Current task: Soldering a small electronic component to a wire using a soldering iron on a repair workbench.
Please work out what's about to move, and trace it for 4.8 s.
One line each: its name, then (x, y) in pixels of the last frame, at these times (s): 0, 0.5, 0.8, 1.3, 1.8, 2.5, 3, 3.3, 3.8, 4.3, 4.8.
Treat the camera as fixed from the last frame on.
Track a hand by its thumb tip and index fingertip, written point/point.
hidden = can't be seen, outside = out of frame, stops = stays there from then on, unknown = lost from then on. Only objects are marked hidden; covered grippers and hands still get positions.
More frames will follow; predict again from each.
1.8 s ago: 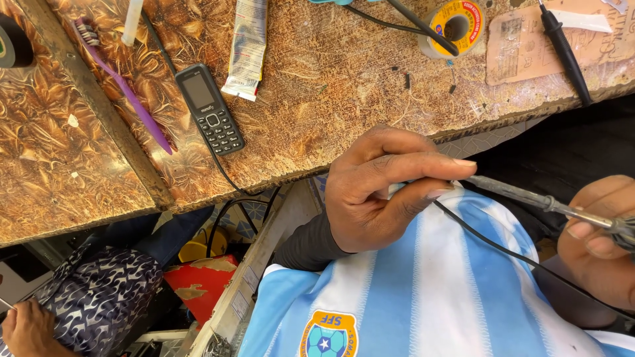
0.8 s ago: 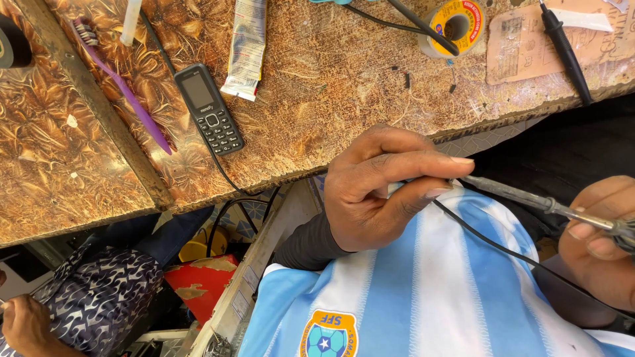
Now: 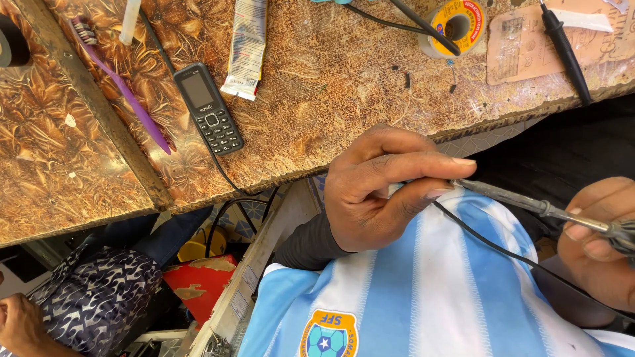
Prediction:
soldering iron with grey handle and black cord: (621, 234) (622, 234) (622, 234) (622, 235) (624, 231) (619, 230) (632, 226) outside outside outside (633, 243)
small metal connector: (454, 182) (455, 183) (455, 183) (453, 184) (452, 182) (454, 179) (465, 188) (491, 204) (498, 205) (501, 214) (500, 211)
left hand: (444, 182)/(456, 161) (443, 182)/(456, 161) (443, 183)/(455, 162) (443, 184)/(454, 161) (440, 182)/(454, 160) (440, 179)/(456, 158) (449, 186)/(478, 173) (477, 204)/(510, 190) (485, 208)/(515, 186) (492, 220)/(522, 196) (495, 216)/(524, 196)
right hand: outside/(590, 253) outside/(590, 254) (629, 279)/(592, 255) outside/(589, 254) (634, 272)/(591, 248) (625, 270)/(588, 245) (566, 214)/(580, 194) (508, 208)/(600, 260) (524, 238)/(554, 214) (517, 249)/(596, 293) (541, 274)/(521, 221)

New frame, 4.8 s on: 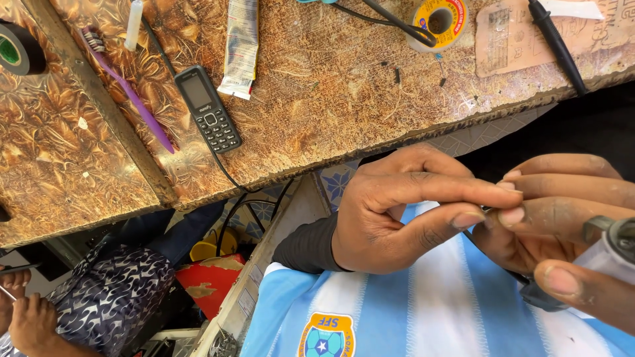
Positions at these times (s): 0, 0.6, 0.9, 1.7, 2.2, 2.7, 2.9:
soldering iron with grey handle and black cord: (620, 239) (629, 267) (628, 265) (623, 242) (616, 223) stops
small metal connector: (485, 208) (492, 235) (491, 236) (495, 229) (495, 227) (485, 221) (486, 219)
left hand: (474, 212)/(502, 192) (481, 244)/(501, 208) (482, 242)/(493, 213) (473, 226)/(496, 206) (478, 227)/(488, 206) (473, 223)/(485, 205) (472, 219)/(485, 203)
right hand: (530, 271)/(510, 218) (512, 260)/(566, 292) (503, 246)/(569, 303) (522, 264)/(522, 233) (486, 238)/(510, 233) (487, 233)/(560, 271) (493, 228)/(566, 271)

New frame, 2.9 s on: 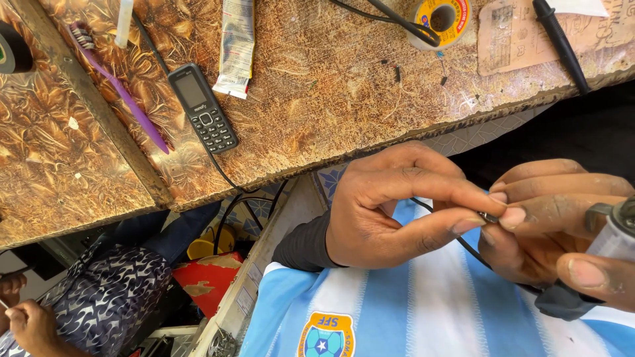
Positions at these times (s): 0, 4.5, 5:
soldering iron with grey handle and black cord: (621, 221) hidden (631, 130)
small metal connector: (489, 217) (415, 151) (450, 179)
left hand: (475, 219)/(489, 202) (405, 145)/(421, 150) (445, 183)/(443, 175)

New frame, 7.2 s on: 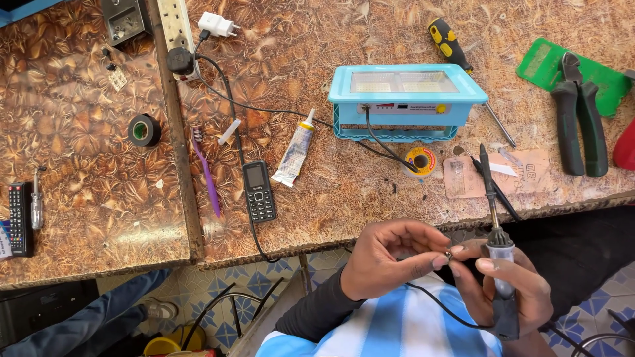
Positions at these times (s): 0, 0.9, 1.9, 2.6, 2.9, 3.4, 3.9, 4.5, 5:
soldering iron with grey handle and black cord: (499, 240) (491, 242) (548, 285) (547, 281) (546, 282) (547, 281) (543, 280) (543, 281) (532, 265)
small metal connector: (449, 255) (446, 257) (413, 239) (413, 237) (413, 236) (413, 236) (412, 235) (411, 235) (402, 227)
left hand: (444, 261)/(445, 245) (441, 260)/(436, 258) (410, 242)/(401, 242) (411, 242)/(401, 242) (411, 241)/(401, 241) (409, 241)/(400, 240) (409, 240)/(398, 240) (409, 240)/(397, 239) (398, 230)/(391, 232)
right hand: (459, 274)/(485, 260) (447, 273)/(477, 260) (606, 309)/(557, 277) (603, 302)/(553, 273) (606, 307)/(554, 275) (606, 304)/(554, 274) (600, 299)/(551, 272) (602, 300)/(551, 272) (600, 297)/(551, 256)

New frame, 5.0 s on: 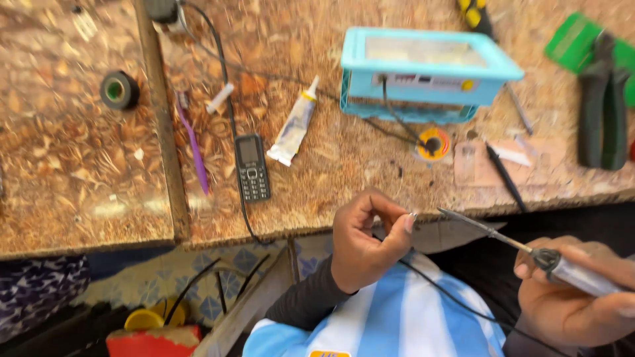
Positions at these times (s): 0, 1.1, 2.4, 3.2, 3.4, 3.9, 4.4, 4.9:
soldering iron with grey handle and black cord: (547, 261) (505, 229) (289, 189) (36, 43) outside outside outside outside
left hand: (409, 218)/(400, 220) (383, 185)/(379, 189) (295, 236)/(316, 235) (12, 55)/(57, 59) outside outside unknown
right hand: (624, 299)/(566, 252) (541, 267)/(525, 226) (452, 223)/(452, 191) (440, 193)/(432, 180) (440, 193)/(434, 180) (437, 194)/(429, 182) (431, 195)/(425, 181) (429, 195)/(424, 180)

